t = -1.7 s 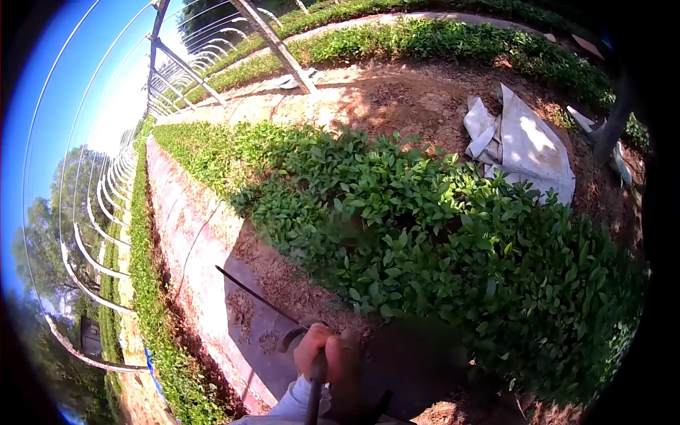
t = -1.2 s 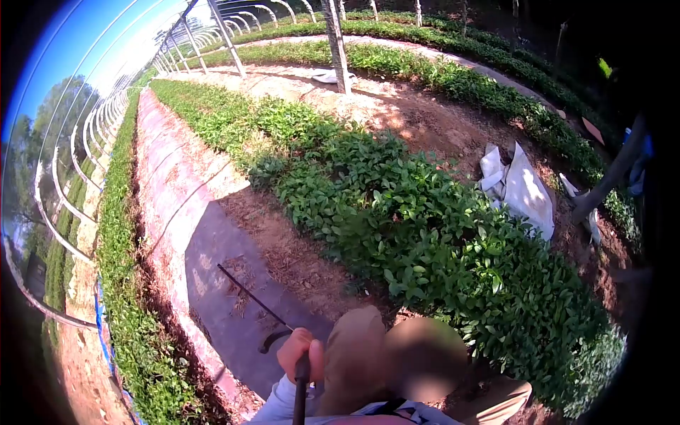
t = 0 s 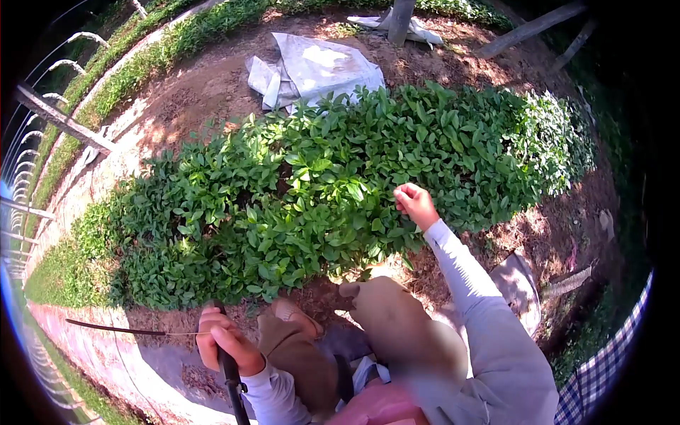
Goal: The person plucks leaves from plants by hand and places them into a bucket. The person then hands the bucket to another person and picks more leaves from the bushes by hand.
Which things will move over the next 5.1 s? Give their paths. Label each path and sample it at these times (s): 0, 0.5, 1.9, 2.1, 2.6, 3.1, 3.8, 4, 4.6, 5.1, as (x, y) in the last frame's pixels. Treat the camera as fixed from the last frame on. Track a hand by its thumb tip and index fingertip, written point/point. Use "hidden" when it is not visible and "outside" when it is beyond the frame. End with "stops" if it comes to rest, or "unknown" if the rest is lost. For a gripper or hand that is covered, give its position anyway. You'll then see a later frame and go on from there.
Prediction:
black umbrella handle: (226, 356) (241, 276) (249, 246) (250, 242) (252, 242) (248, 244) (248, 247) (251, 244) (247, 240) (248, 236)
incense stick: (133, 330) (159, 254) hidden hidden hidden (158, 225) (154, 227) (157, 222) (154, 216) (155, 210)
bunch of plucked tea leaves: hidden hidden (384, 114) (383, 113) (386, 122) (388, 133) (372, 124) (361, 119) (389, 94) (368, 112)
left hand: (212, 327)/(229, 340) (231, 261)/(243, 272) (247, 253)/(255, 261) (245, 250)/(256, 258) (248, 250)/(255, 260) (244, 253)/(251, 261) (246, 253)/(250, 264) (247, 252)/(254, 261) (245, 248)/(251, 254) (244, 244)/(252, 251)
right hand: (396, 192)/(397, 194) (365, 136)/(368, 132) (377, 119)/(382, 113) (374, 119)/(378, 115) (380, 149)/(381, 141) (375, 135)/(377, 133) (359, 131)/(362, 129) (359, 124)/(360, 117) (376, 95)/(376, 95) (366, 118)/(364, 109)

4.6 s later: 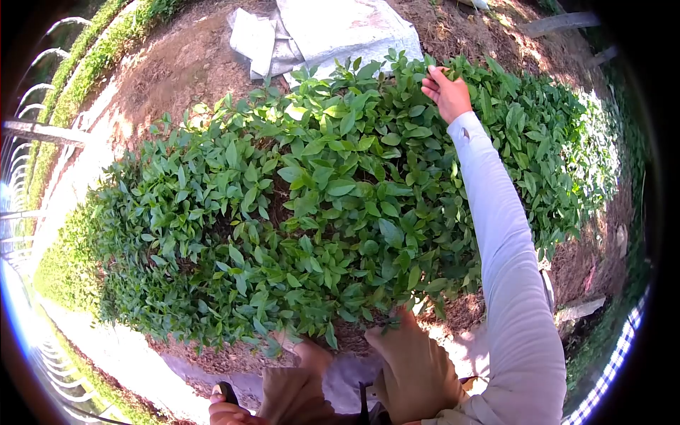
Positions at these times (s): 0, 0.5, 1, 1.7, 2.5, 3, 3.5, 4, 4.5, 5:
black umbrella handle: (228, 395) (228, 393) (232, 398) (230, 393) (228, 396) (224, 396) (229, 395) (226, 391) (219, 383) hidden
incense stick: (98, 418) (94, 417) (99, 423) (100, 417) (110, 418) (107, 417) (109, 415) (107, 410) (99, 400) hidden
bunch of plucked tea leaves: (449, 74) (410, 94) (408, 88) (396, 82) (359, 87) (373, 91) (361, 76) (372, 72) (378, 52) (349, 68)
right hand: (430, 73)/(429, 72) (406, 102)/(404, 87) (403, 96)/(401, 86) (381, 88)/(381, 87) (354, 94)/(355, 86) (359, 101)/(357, 95) (348, 83)/(356, 79) (353, 81)/(358, 74) (364, 54)/(360, 56) (349, 70)/(345, 67)

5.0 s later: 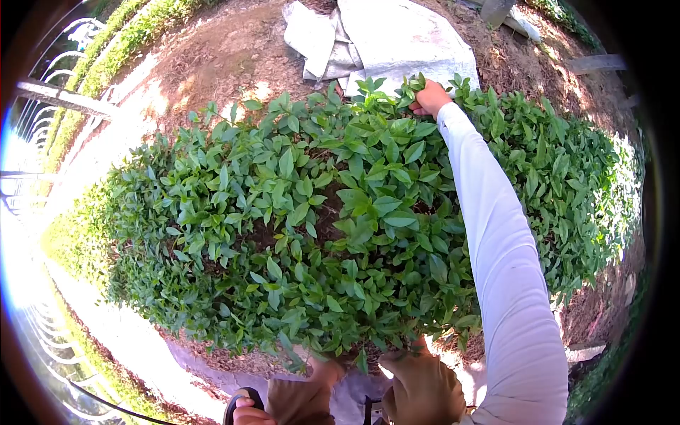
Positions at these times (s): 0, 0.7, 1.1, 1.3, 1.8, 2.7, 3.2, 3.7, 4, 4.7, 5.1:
bunch of plucked tea leaves: (414, 87) (407, 84) (440, 72) (408, 97) (408, 82) (408, 89) (371, 92) (367, 96) (338, 88) (327, 93) (298, 140)
right hand: (414, 90)/(410, 85) (402, 96)/(398, 82) (427, 72)/(423, 71) (395, 104)/(401, 101) (386, 95)/(386, 90) (389, 92)/(390, 90) (376, 99)/(373, 87) (346, 105)/(343, 102) (324, 94)/(329, 93) (315, 105)/(320, 101) (285, 160)/(285, 158)

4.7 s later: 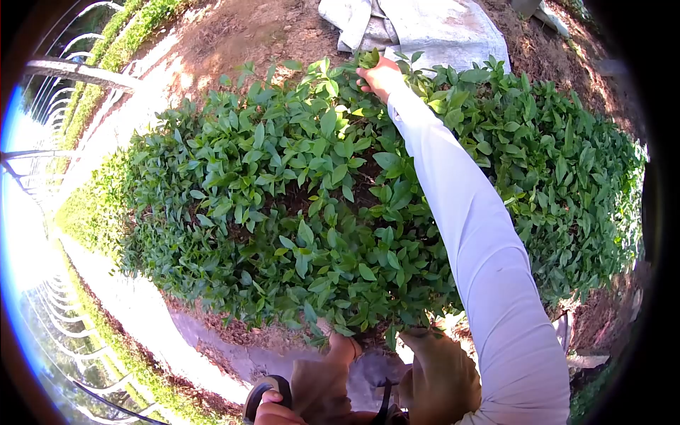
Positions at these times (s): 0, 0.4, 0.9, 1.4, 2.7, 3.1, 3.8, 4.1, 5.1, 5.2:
bunch of plucked tea leaves: (368, 60) (341, 100) (474, 87) (445, 103) (425, 134) (449, 249) (470, 371) (470, 250) (493, 126) (504, 150)
right hand: (355, 70)/(360, 67) (327, 118)/(326, 117) (452, 92)/(445, 87) (439, 111)/(438, 98) (417, 111)/(409, 113) (438, 294)/(438, 279) (460, 390)/(445, 384) (453, 256)/(447, 242) (469, 123)/(471, 116) (480, 141)/(480, 138)

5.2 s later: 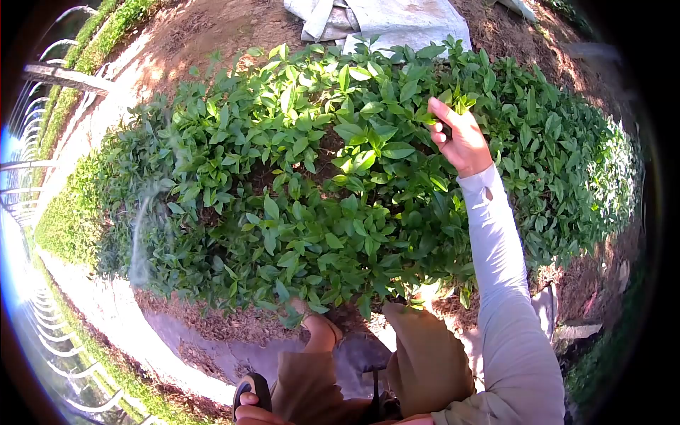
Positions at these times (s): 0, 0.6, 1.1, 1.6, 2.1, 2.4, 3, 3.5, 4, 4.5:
black umbrella handle: (261, 391) (274, 388) (270, 389) (279, 392) (286, 388) (286, 388) outside outside outside outside
bunch of plucked tea leaves: (457, 106) (390, 99) (431, 125) (462, 136) (412, 119) (436, 120) (484, 152) (477, 173) (437, 216) (437, 147)
left hand: outside (276, 424)/outside outside outside outside outside outside outside outside outside
right hand: (432, 100)/(433, 98) (383, 112)/(390, 94) (424, 130)/(423, 114) (445, 138)/(445, 135) (410, 131)/(403, 113) (421, 125)/(422, 120) (469, 148)/(467, 147) (463, 175)/(460, 166) (423, 216)/(423, 215) (437, 159)/(441, 158)

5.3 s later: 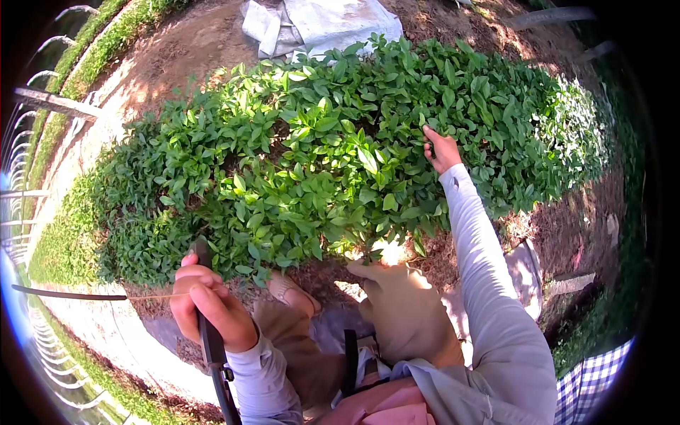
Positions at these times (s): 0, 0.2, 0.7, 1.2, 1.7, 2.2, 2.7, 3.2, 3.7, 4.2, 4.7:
black umbrella handle: (209, 319) (209, 319) (217, 308) (224, 306) (222, 307) (213, 304) (229, 291) (199, 297) (167, 328) (161, 325) (158, 325)
incense stick: (92, 296) (90, 294) (97, 283) (99, 275) (100, 281) (97, 282) (106, 262) (91, 279) (80, 320) stops
bunch of plucked tea leaves: (437, 135) (414, 132) (428, 123) (424, 122) (423, 118) (382, 116) (398, 108) (371, 127) (337, 135) (357, 105) (351, 136)
left hand: (193, 283)/(208, 294) (196, 282)/(208, 292) (203, 271)/(219, 282) (210, 267)/(222, 279) (208, 270)/(224, 281) (199, 270)/(214, 279) (215, 256)/(231, 268) (189, 263)/(198, 271) (154, 298)/(163, 303) (147, 293)/(160, 300) (144, 294)/(157, 298)
right hand: (425, 130)/(429, 133) (405, 138)/(408, 131) (417, 130)/(418, 123) (420, 128)/(426, 121) (409, 119)/(411, 118) (389, 120)/(384, 109) (382, 109)/(386, 109) (357, 132)/(359, 132) (334, 142)/(336, 130) (338, 106)/(340, 102) (337, 119)/(337, 123)

